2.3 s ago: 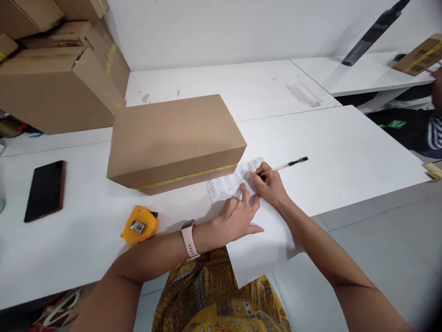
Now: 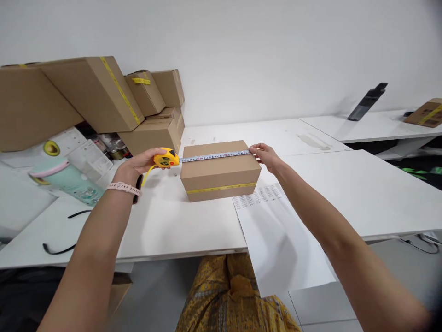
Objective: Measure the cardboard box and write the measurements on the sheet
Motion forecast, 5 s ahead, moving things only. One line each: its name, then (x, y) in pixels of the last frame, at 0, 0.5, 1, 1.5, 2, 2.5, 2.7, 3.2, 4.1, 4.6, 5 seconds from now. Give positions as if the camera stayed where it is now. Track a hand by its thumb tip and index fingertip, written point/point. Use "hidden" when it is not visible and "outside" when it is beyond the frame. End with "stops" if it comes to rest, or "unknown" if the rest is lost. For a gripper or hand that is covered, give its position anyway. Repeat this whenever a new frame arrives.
yellow tape measure: (166, 160) (168, 159) (168, 159) (208, 219) (231, 201) (216, 203) (180, 205) (174, 175) (231, 210) (229, 214) (229, 249)
cardboard box with yellow tape: (220, 170) (220, 170) (220, 170) (220, 170) (220, 170) (220, 170) (220, 170) (224, 161) (221, 153) (221, 154) (216, 172)
left hand: (170, 153)/(176, 154) (170, 152)/(178, 155) (170, 152)/(178, 154) (213, 213)/(219, 201) (237, 185)/(241, 194) (223, 196)/(222, 192) (193, 203)/(183, 195) (183, 171)/(180, 166) (244, 216)/(236, 203) (241, 222)/(235, 204) (243, 267)/(235, 233)
right hand: (247, 150)/(252, 151) (244, 152)/(250, 158) (244, 152)/(250, 157) (228, 130)/(231, 137) (215, 142)/(223, 148) (236, 122)/(232, 129) (256, 143)/(251, 143) (244, 131)/(248, 139) (238, 130)/(226, 130) (234, 131)/(229, 126) (230, 174)/(231, 162)

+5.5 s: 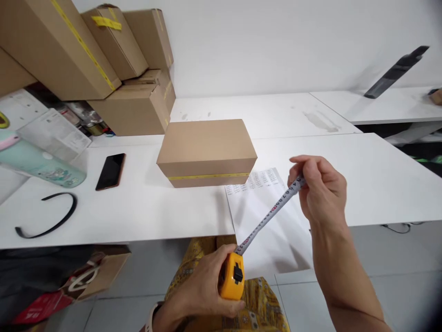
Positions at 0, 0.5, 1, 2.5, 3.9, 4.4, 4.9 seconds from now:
yellow tape measure: (233, 276) (220, 238) (190, 203) (186, 201) stops
black and clear pen: (311, 182) (311, 182) (321, 183) (297, 158) stops
white paper sheet with handwriting: (266, 219) (266, 219) (266, 219) (270, 229) stops
left hand: (238, 310)/(240, 249) (222, 253)/(215, 209) (192, 206)/(193, 190) (280, 216)/(269, 195) stops
right hand: (307, 161)/(289, 163) (297, 182)/(297, 186) (316, 177)/(307, 172) (270, 176)/(277, 180) stops

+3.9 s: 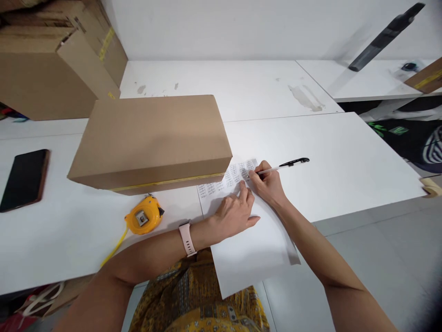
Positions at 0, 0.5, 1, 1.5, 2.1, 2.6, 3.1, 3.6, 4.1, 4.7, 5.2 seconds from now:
black and clear pen: (280, 167) (279, 166) (280, 166) (281, 165) (281, 165) (281, 164) (281, 164) (304, 165) (283, 166) stops
right hand: (249, 173)/(257, 177) (250, 173)/(257, 177) (251, 172)/(258, 177) (252, 172)/(259, 176) (252, 172)/(259, 176) (253, 172)/(259, 175) (253, 172)/(260, 175) (269, 162)/(275, 167) (253, 171)/(260, 176) stops

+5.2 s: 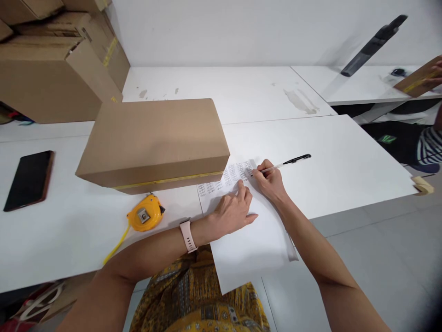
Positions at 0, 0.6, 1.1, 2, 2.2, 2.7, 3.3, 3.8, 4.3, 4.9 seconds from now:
yellow tape measure: (146, 214) (146, 214) (155, 225) (16, 129) (43, 136) (46, 135) (113, 295) (135, 266) (66, 247) outside
black and clear pen: (282, 164) (265, 173) (262, 200) stops
cardboard box with yellow tape: (155, 146) (155, 146) (155, 146) (155, 146) (155, 146) (155, 146) (155, 146) (155, 146) (155, 146) (173, 144)
white paper sheet with handwriting: (247, 231) (240, 233) (238, 250) stops
left hand: (256, 215)/(246, 189) (234, 228)/(232, 215) (167, 230)/(163, 206) outside/(20, 111) (28, 114)/(48, 120) (22, 113)/(62, 125) outside/(154, 245) (119, 256)/(166, 227) (75, 256)/(72, 208) outside
right hand: (252, 170)/(259, 174) (278, 169)/(269, 155) (271, 173)/(265, 165) (219, 113)/(227, 126) (204, 124)/(215, 135) (203, 124)/(209, 135) (180, 85)/(180, 104) (168, 102)/(172, 114) (232, 72)/(216, 95) (202, 90)/(213, 109)

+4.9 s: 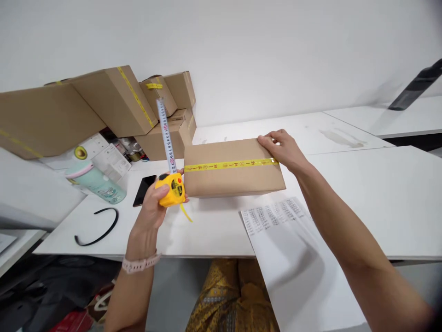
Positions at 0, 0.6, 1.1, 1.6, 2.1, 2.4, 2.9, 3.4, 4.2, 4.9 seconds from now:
yellow tape measure: (171, 189) (225, 233) (225, 243) (217, 239) (213, 244) (231, 289) (239, 286) (181, 226) (178, 222) (178, 222)
black and clear pen: (309, 211) (309, 211) (309, 211) (309, 211) (309, 211) (309, 211) (309, 211) (316, 198) (379, 214) (344, 202)
cardboard box with yellow tape: (233, 168) (229, 167) (229, 167) (228, 167) (217, 176) (217, 168) stops
white paper sheet with handwriting: (294, 258) (294, 258) (294, 258) (294, 258) (294, 258) (294, 258) (294, 258) (294, 258) (286, 244) (289, 251)
left hand: (170, 183)/(177, 174) (229, 230)/(234, 217) (228, 243)/(236, 224) (225, 253)/(222, 217) (222, 252)/(218, 223) (239, 316)/(241, 262) (242, 313)/(232, 242) (187, 223)/(178, 209) (279, 269)/(282, 232) (306, 255)/(300, 219)
right hand: (259, 137)/(263, 146) (261, 142)/(246, 129) (254, 145)/(239, 139) (243, 155)/(245, 140) (239, 183)/(237, 168) (287, 155)/(267, 144) (289, 214)/(279, 207) (312, 197)/(312, 189) (361, 211)/(374, 208) (309, 191)/(309, 197)

